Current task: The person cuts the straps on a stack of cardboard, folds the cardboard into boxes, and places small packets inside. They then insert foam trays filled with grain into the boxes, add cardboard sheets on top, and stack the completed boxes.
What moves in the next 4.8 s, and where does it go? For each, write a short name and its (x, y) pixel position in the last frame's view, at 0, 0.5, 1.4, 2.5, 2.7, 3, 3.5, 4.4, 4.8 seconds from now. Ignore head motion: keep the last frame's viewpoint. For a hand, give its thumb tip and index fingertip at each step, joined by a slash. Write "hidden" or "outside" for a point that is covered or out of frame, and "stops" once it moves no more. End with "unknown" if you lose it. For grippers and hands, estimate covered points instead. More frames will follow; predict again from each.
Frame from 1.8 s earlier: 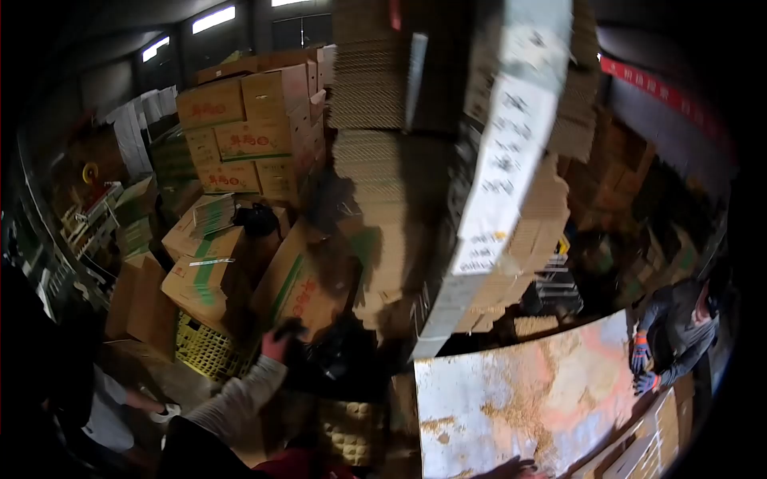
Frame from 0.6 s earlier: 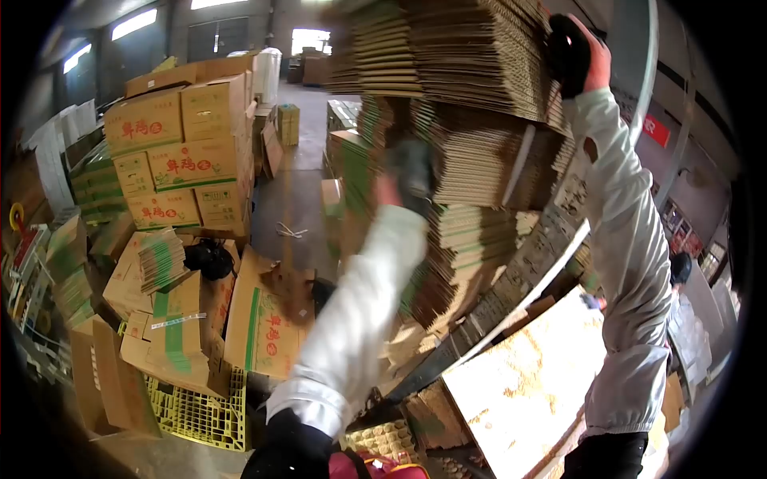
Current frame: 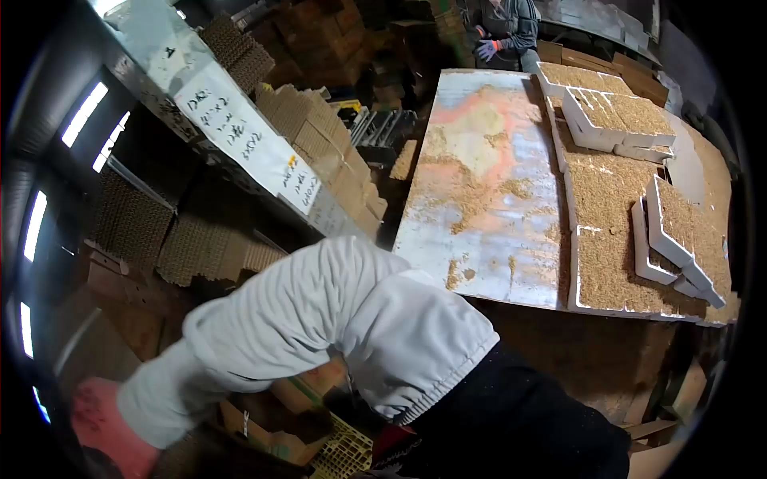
bundle of flat green and brown cartons: (102, 353) (394, 393) (489, 232) (499, 224) (476, 250) (475, 262) stops
small knife: hidden hidden (451, 283) (563, 190) (562, 221) (536, 224) (510, 192) (405, 278) hidden
left hand: (227, 373)/(235, 365) (352, 381)/(360, 374) (445, 268)/(459, 254) (404, 241)/(391, 241) (393, 254)/(386, 254) (400, 263)/(383, 255) (405, 260)/(388, 260) (375, 305)/(350, 284) (435, 368)/(431, 350)
right hand: (137, 474)/(102, 430) (398, 338)/(400, 313) (476, 283)/(473, 273) (578, 183)/(575, 196) (579, 213)/(572, 221) (550, 223)/(554, 226) (512, 225)/(503, 231) (422, 282)/(418, 267) (448, 335)/(445, 328)

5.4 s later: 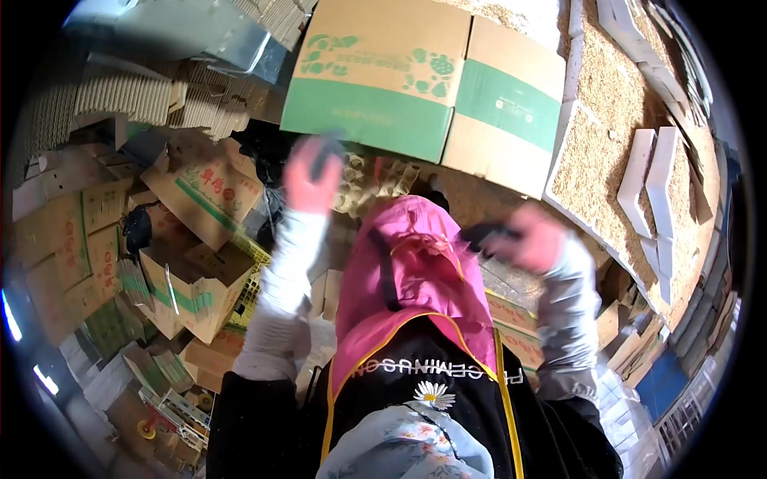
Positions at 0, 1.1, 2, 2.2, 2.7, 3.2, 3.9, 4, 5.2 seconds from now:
green and brown carton: hidden (436, 98) (500, 35) (541, 12) (528, 24) (535, 28) (543, 16) (505, 53) (495, 58)
white foam tray of grain: (666, 186) (666, 186) (666, 186) (666, 186) (666, 186) (666, 186) (666, 186) (666, 186) (656, 198)
left hand: (336, 158)/(337, 136) (301, 53)/(278, 66) outside outside outside outside/(571, 2) (439, 40)/outside (387, 52)/(389, 18) outside
right hand: (492, 230)/(476, 223) (534, 100)/(548, 92) (616, 51)/(614, 8) unknown

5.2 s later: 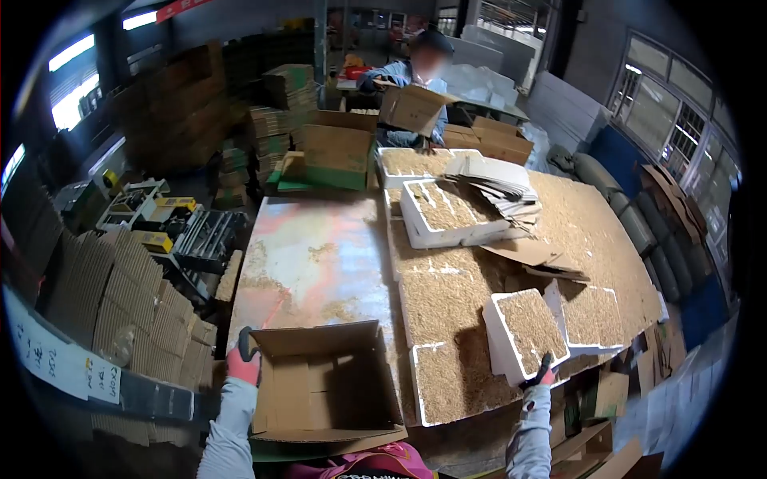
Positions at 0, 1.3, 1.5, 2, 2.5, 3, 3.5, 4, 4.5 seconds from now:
green and brown carton: (324, 383) (366, 382) (371, 381) (372, 372) (371, 375) (371, 375) (371, 375) (294, 289) (262, 275)
white foam tray of grain: (527, 335) (367, 378) (366, 376) (366, 376) (366, 376) (366, 376) hidden hidden hidden
small colorful packet: hidden hidden hidden hidden (389, 261) (392, 374) hidden hidden hidden
plain cardboard sheet: hidden hidden hidden hidden hidden (471, 267) (359, 369) (290, 298) (258, 274)
left hand: (257, 355)/(245, 339) (296, 334)/(294, 314) (308, 337)/(305, 315) (303, 337)/(292, 317) (353, 248)/(360, 234) (314, 329)/(313, 299) (276, 359)/(280, 338) (206, 328)/(210, 322) (230, 397)/(218, 392)
right hand: (548, 355)/(545, 354) (413, 374)/(427, 358) (387, 286)/(399, 279) (364, 229)/(364, 229) (506, 279)/(514, 264) (498, 328)/(498, 313) (472, 364)/(468, 348) (335, 295)/(335, 294) (303, 336)/(311, 310)

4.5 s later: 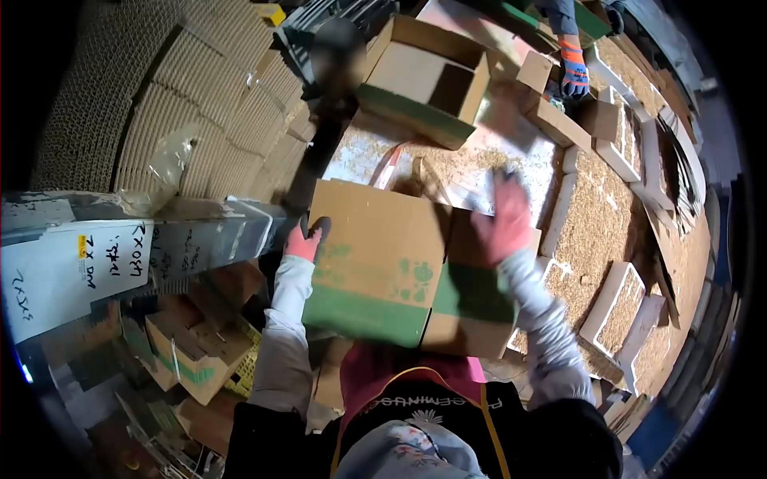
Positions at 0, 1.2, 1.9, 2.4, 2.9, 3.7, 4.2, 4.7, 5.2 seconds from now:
green and brown carton: hidden (509, 288) (505, 279) (488, 306) (474, 294) (463, 295) (454, 342) (533, 305) (529, 289)
white foam tray of grain: (557, 311) (557, 311) (557, 311) (557, 311) (557, 311) (619, 315) (532, 245) (511, 278) (500, 282)
left hand: (322, 230)/(304, 217) (460, 264)/(485, 219) (439, 264)/(411, 187) (433, 336)/(410, 238) (372, 242)/(352, 222) (413, 252)/(400, 213) (499, 231)/(515, 210) (483, 222)/(475, 192) (476, 238)/(470, 216)
right hand: (476, 198)/(502, 169) (540, 361)/(530, 355) (550, 345)/(608, 282) (573, 346)/(604, 298) (554, 354)/(563, 338) (644, 378)/(633, 349) (614, 292)/(591, 286) (577, 320)/(604, 303) (596, 108)/(599, 98)

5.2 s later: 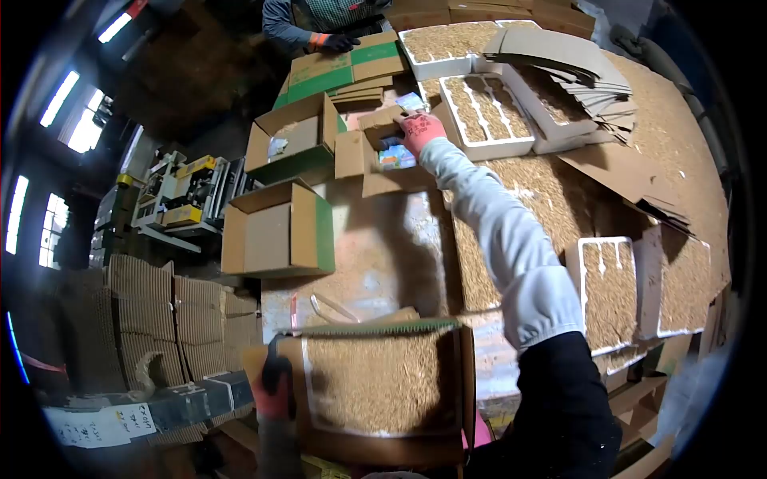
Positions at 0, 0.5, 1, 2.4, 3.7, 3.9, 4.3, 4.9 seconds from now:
green and brown carton: (374, 389) (381, 389) (381, 389) (277, 240) (252, 222) stops
green and brown carton: hidden hidden hidden hidden (269, 442) (250, 453) (318, 387) (330, 400)
small colorful packet: hidden (388, 128) (368, 389) hidden hidden hidden hidden hidden
plain cardboard sheet: (605, 170) (605, 170) (624, 171) hidden (239, 228) stops
left hand: (283, 374)/(277, 359) (287, 342)/(252, 305) (346, 406)/(339, 376) (236, 265)/(217, 256) (229, 436)/(234, 415) (188, 400)/(183, 380) (351, 389)/(369, 367) (212, 381)/(194, 350)
right hand: (401, 140)/(400, 124) (409, 136)/(401, 122) (609, 183)/(611, 178) (347, 235)/(343, 230) (300, 462)/(281, 450) outside (357, 477)/(339, 451) (363, 440)/(380, 387)

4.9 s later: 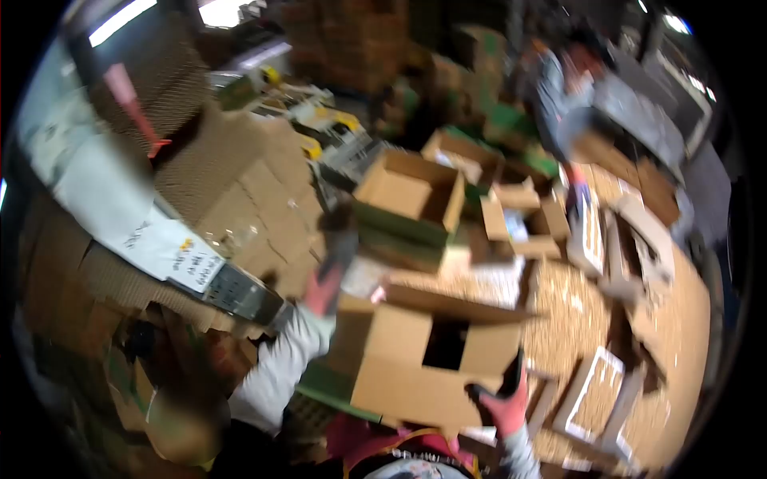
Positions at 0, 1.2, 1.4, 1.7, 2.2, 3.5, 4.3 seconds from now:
green and brown carton: (437, 357) (415, 363) (412, 362) (438, 352) (418, 355) (473, 351) (473, 351)
white foam tray of grain: (554, 335) (548, 332) (550, 331) (523, 291) (488, 336) (470, 350) (470, 350)
plain cardboard sheet: hidden hidden hidden hidden hidden (634, 217) (649, 260)
left hand: (368, 286)/(355, 252) (356, 320)/(353, 296) (356, 326)/(350, 303) (402, 310)/(399, 288) (406, 294)/(407, 280) (527, 239)/(536, 226) (567, 266)/(566, 260)
right hand: (475, 389)/(512, 349) (546, 351)/(546, 377) (562, 356)/(558, 364) (558, 363)/(580, 331) (547, 347)/(544, 341) (570, 336)/(580, 317) (641, 291)/(645, 283)

